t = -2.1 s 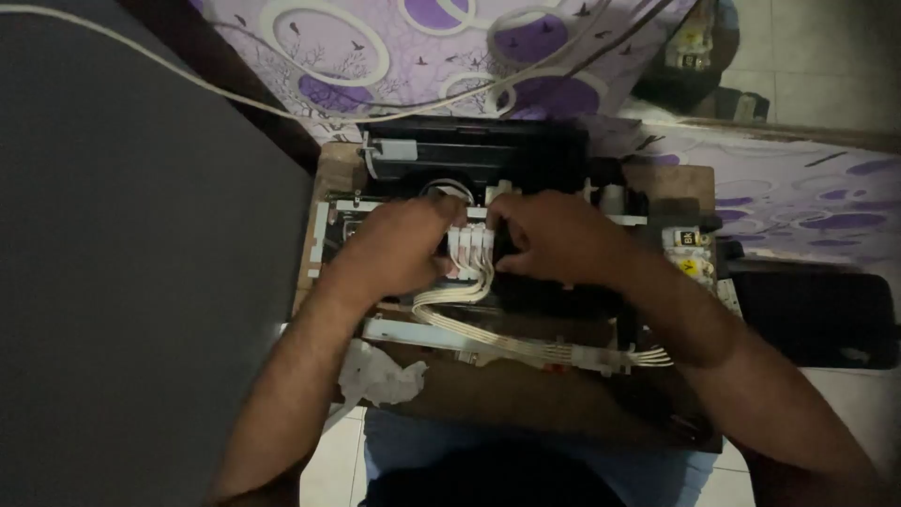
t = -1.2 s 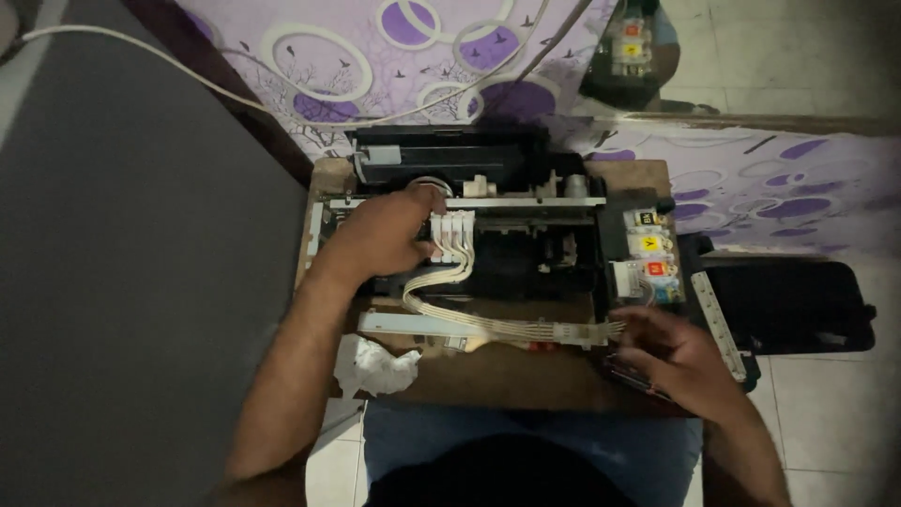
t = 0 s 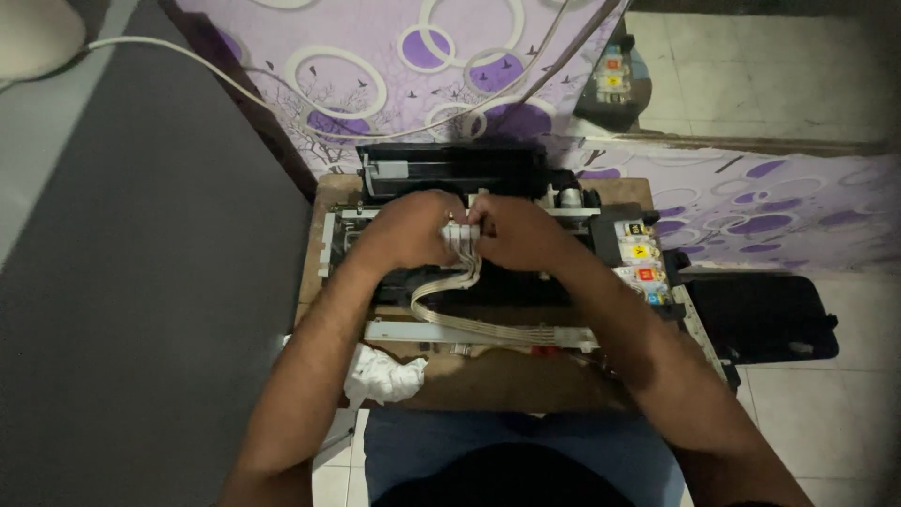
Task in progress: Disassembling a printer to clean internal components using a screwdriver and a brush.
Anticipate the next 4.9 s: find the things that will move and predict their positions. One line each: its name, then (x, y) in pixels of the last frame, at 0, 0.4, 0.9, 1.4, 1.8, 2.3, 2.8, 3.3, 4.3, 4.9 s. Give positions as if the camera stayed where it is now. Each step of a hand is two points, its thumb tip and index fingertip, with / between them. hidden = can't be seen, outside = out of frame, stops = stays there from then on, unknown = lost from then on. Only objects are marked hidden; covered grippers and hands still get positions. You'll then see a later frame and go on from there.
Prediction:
red and black multi-bit screwdriver: hidden hidden (634, 371) (661, 410) (615, 381) (471, 313) (459, 291) (469, 315) (496, 360) (503, 407)
left hand: (460, 253)/(464, 220) (464, 258)/(466, 222) (428, 282)/(432, 251) (447, 366)/(454, 351) (567, 389)/(562, 318) (463, 325)/(473, 300) (452, 345)/(460, 300) (457, 361)/(441, 301) (489, 378)/(494, 329) (552, 414)/(526, 360)
right hand: (475, 238)/(473, 218) (473, 221)/(472, 221) (621, 380)/(624, 340) (656, 425)/(641, 384) (621, 371)/(602, 324) (463, 275)/(436, 253) (474, 262)/(445, 237) (478, 350)/(485, 276) (535, 315)/(563, 288) (529, 406)/(509, 342)

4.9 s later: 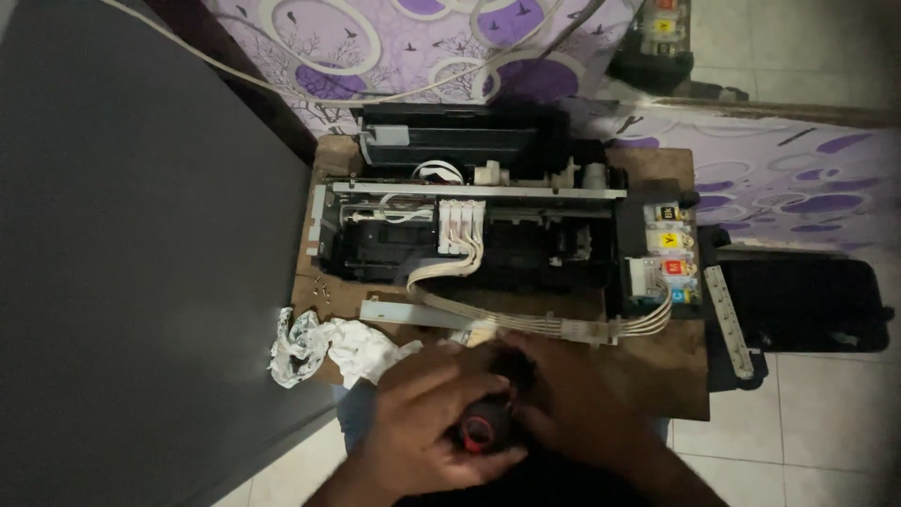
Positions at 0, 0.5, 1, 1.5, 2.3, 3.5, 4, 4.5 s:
red and black multi-bit screwdriver: (493, 408) (670, 291) (522, 102) (513, 98) (501, 92) (512, 92) stops
left hand: (530, 453)/(507, 388) (467, 346)/(439, 282) (453, 239)/(432, 234) (452, 240)/(433, 230) (445, 227)/(442, 191) (457, 222)/(441, 201) (459, 225)/(439, 198) (467, 221)/(440, 191)
right hand: (521, 408)/(505, 339) (653, 299)/(592, 292) (487, 139)/(503, 113) (485, 134)/(496, 117) (471, 129)/(483, 113) (486, 121)/(492, 110) (476, 128)/(493, 99) (484, 115)/(496, 101)

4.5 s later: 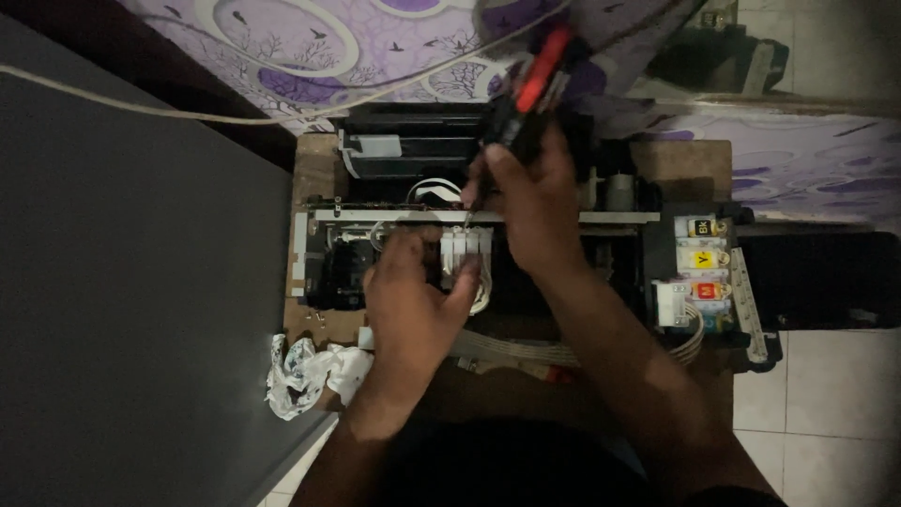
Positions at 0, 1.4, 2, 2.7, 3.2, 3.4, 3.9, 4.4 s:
red and black multi-bit screwdriver: (522, 107) (541, 116) (524, 107) (536, 111) (526, 110) (517, 105) (551, 113) (528, 109)
left hand: (471, 265)/(439, 231) (470, 263)/(454, 229) (463, 248)/(458, 225) (470, 253)/(456, 226) stops
right hand: (490, 147)/(503, 123) (501, 160)/(522, 124) (494, 151)/(503, 124) (499, 156)/(508, 129) (488, 162)/(505, 124) (493, 151)/(504, 122) (506, 155)/(522, 128) (494, 162)/(505, 128)

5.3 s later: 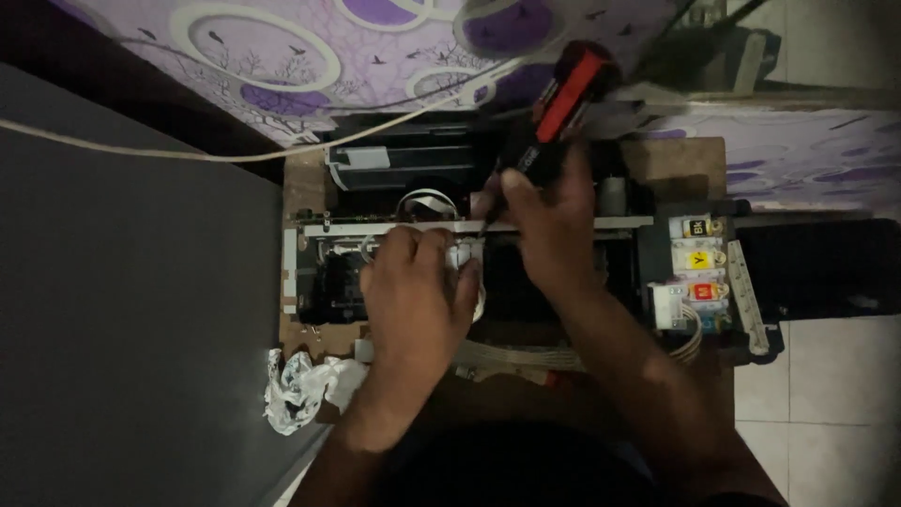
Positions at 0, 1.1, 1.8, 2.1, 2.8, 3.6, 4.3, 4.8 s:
red and black multi-bit screwdriver: (550, 121) (546, 120) (544, 118) (533, 114) (531, 128) (555, 123) (549, 113) (546, 116)
left hand: (473, 263)/(451, 240) (475, 281)/(454, 241) (481, 277)/(464, 240) (475, 273)/(468, 235) (486, 263)/(467, 235) (485, 271)/(475, 240) (492, 266)/(481, 240) (483, 269)/(466, 234)
right hand: (507, 169)/(525, 130) (502, 173)/(516, 137) (496, 175)/(518, 129) (499, 165)/(515, 109) (490, 184)/(511, 135) (508, 172)/(523, 131) (510, 163)/(522, 118) (504, 171)/(517, 122)

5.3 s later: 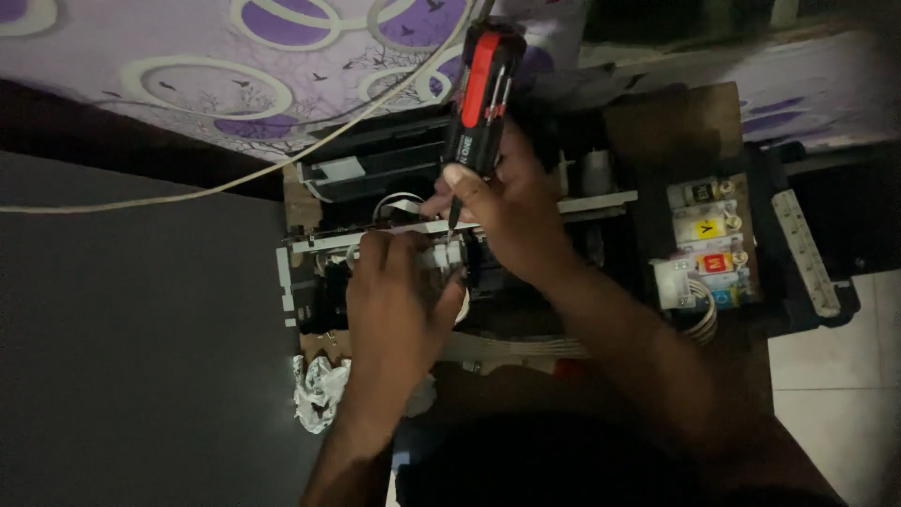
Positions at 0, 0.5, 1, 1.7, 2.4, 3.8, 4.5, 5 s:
red and black multi-bit screwdriver: (480, 108) (533, 145) (592, 414) (614, 372) (570, 407) stops
bundle of white ink tubes with dampers: (462, 308) (462, 308) (462, 308) (444, 306) stops
left hand: (455, 280)/(424, 243) (458, 281)/(424, 251) (411, 275)/(402, 256) (445, 355)/(424, 312) (417, 316)/(416, 308) (435, 344)/(421, 321) (438, 319)/(428, 308) (429, 338)/(427, 322)
right hand: (447, 168)/(453, 134) (502, 207)/(508, 166) (628, 441)/(593, 386) (656, 433)/(672, 366) (450, 323)/(463, 312) (460, 305)/(465, 316) (445, 336)/(427, 323) (439, 322)/(438, 310)

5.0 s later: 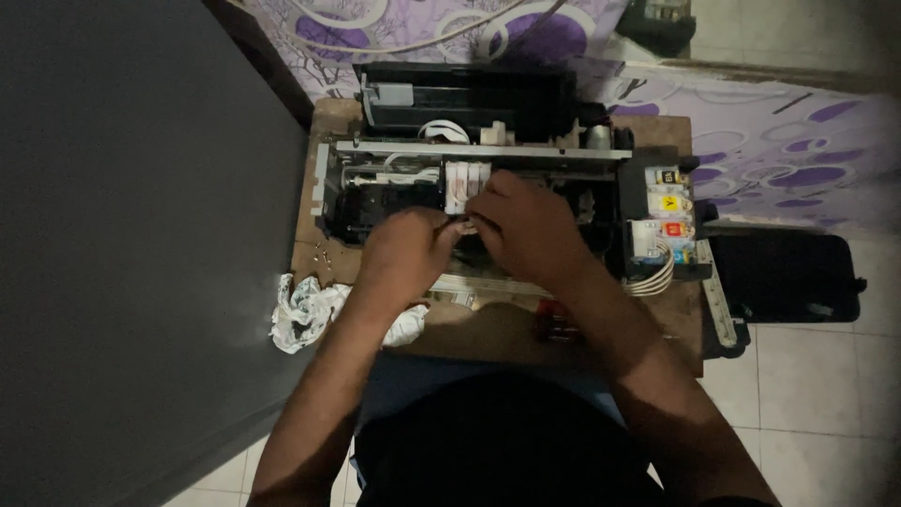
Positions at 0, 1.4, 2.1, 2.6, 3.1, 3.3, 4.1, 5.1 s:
bundle of white ink tubes with dampers: (462, 225) (467, 226) (467, 223) (471, 221) (474, 214) (472, 214) (472, 213) (443, 227)
left hand: (460, 230)/(452, 228) (462, 236)/(454, 223) (473, 229)/(454, 223) (465, 237)/(466, 220) (479, 216)/(472, 213) (472, 216)/(471, 209) (468, 220)/(471, 205) (417, 223)/(437, 219)
right hand: (472, 216)/(472, 206) (488, 227)/(488, 199) (480, 222)/(477, 207) (485, 213)/(487, 211) (490, 214)/(487, 203) (478, 225)/(486, 205) (485, 201)/(480, 188) (476, 224)/(477, 214)

